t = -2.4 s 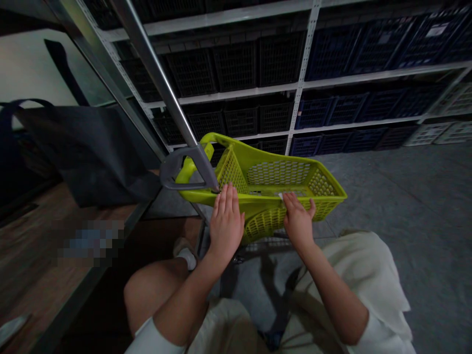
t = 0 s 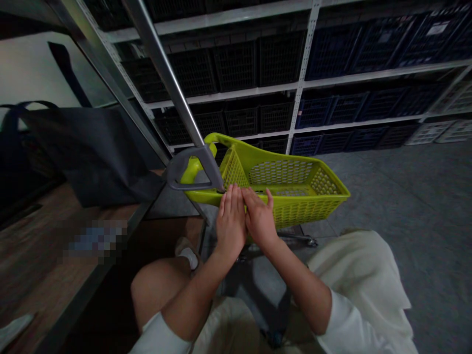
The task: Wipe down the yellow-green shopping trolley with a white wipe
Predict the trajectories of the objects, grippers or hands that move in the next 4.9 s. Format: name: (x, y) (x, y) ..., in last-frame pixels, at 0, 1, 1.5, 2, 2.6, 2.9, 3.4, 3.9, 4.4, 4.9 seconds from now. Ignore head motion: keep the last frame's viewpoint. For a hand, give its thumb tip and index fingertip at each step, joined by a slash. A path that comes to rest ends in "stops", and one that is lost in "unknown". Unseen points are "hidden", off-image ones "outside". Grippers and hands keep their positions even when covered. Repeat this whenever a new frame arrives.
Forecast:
yellow-green shopping trolley: (260, 184) (245, 190) (237, 192) stops
white wipe: hidden (274, 205) (306, 202) (313, 203) (338, 219) (332, 220) (311, 206) (315, 205) (319, 204) (315, 205)
left hand: (241, 211)/(241, 188) (271, 220)/(271, 194) (271, 223)/(267, 199) (267, 222)/(264, 200) stops
right hand: (252, 207)/(239, 191) (288, 222)/(275, 203) (299, 215)/(289, 199) (319, 217)/(308, 201) (344, 216)/(328, 203) (334, 218)/(327, 208) (317, 208)/(306, 200) (320, 209)/(314, 197) (322, 210)/(318, 197) (322, 206)/(310, 203)

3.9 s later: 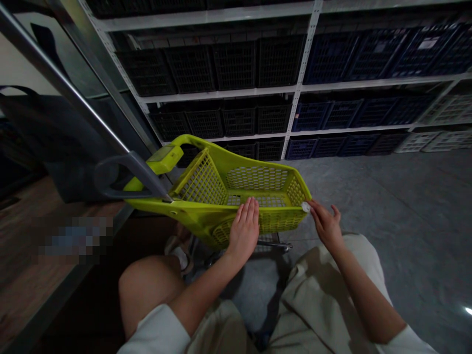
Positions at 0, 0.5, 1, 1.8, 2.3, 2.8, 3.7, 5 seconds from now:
white wipe: (306, 207) (310, 206) (306, 208) (308, 204) (308, 204) (307, 202) (301, 207) (264, 205)
right hand: (311, 212)/(305, 200) (313, 213)/(310, 200) (313, 209)/(302, 206) (310, 201)/(306, 197) (310, 198)/(309, 195) (305, 202)/(305, 192) (302, 212)/(295, 204) (268, 215)/(261, 201)

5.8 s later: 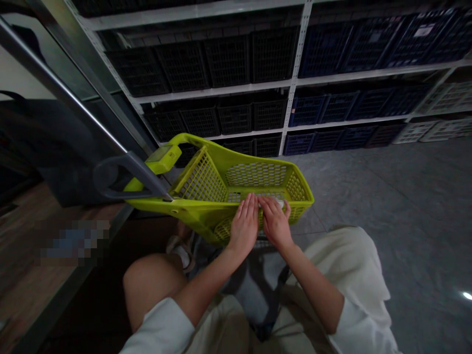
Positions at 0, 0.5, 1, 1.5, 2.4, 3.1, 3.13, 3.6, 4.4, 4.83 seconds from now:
white wipe: (280, 203) (298, 203) (302, 203) (271, 203) (298, 204) (305, 204) (304, 203) (282, 203) (304, 203) (270, 204)
right hand: (268, 212)/(259, 198) (296, 212)/(288, 198) (308, 214)/(298, 198) (273, 214)/(262, 201) (303, 213)/(294, 200) (309, 212)/(301, 200) (307, 212)/(300, 200) (284, 215)/(274, 202) (309, 214)/(301, 200) (271, 217)/(261, 202)

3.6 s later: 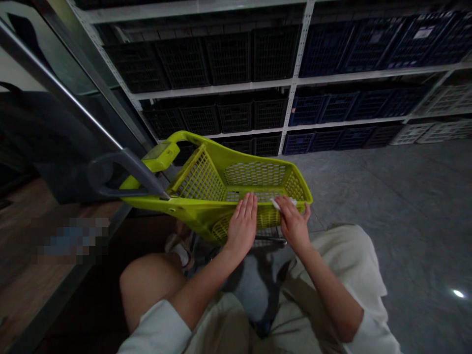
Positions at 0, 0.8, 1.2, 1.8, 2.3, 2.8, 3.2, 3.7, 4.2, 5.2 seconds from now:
white wipe: (282, 202) (304, 202) (271, 202) (275, 202) (300, 203) (303, 202) (268, 201) (279, 203) (300, 202) (280, 201)
right hand: (285, 214)/(275, 200) (309, 213)/(302, 199) (272, 215)/(262, 200) (264, 214)/(254, 198) (290, 212)/(282, 196) (312, 213)/(303, 197) (267, 217)/(256, 201) (275, 216)/(267, 199) (307, 213)/(299, 198) (272, 215)/(263, 200)

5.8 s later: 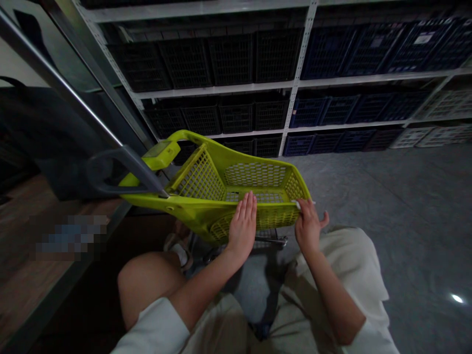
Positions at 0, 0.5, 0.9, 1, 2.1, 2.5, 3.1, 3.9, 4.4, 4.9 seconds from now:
white wipe: (299, 204) (294, 204) (273, 203) (268, 202) (295, 203) (288, 203) (270, 203) (297, 203) (266, 202) (267, 202)
right hand: (302, 215)/(295, 200) (303, 216)/(292, 201) (268, 219)/(258, 201) (263, 220)/(250, 201) (294, 218)/(288, 200) (296, 218)/(286, 201) (279, 220)/(267, 202) (305, 216)/(296, 200) (274, 221)/(261, 202) (261, 218)/(251, 199)

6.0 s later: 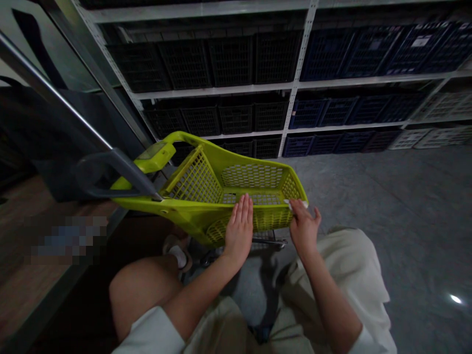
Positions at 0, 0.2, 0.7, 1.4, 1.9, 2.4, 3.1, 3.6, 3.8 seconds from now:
white wipe: (294, 204) (267, 204) (288, 204) (277, 203) (298, 204) (276, 204) (268, 204) (272, 202) (261, 204)
right hand: (295, 217)/(287, 202) (260, 220)/(249, 202) (284, 219)/(273, 202) (273, 218)/(263, 202) (303, 217)/(295, 202) (288, 220)/(277, 203) (279, 220)/(266, 204) (267, 218)/(256, 202) (267, 218)/(255, 204)

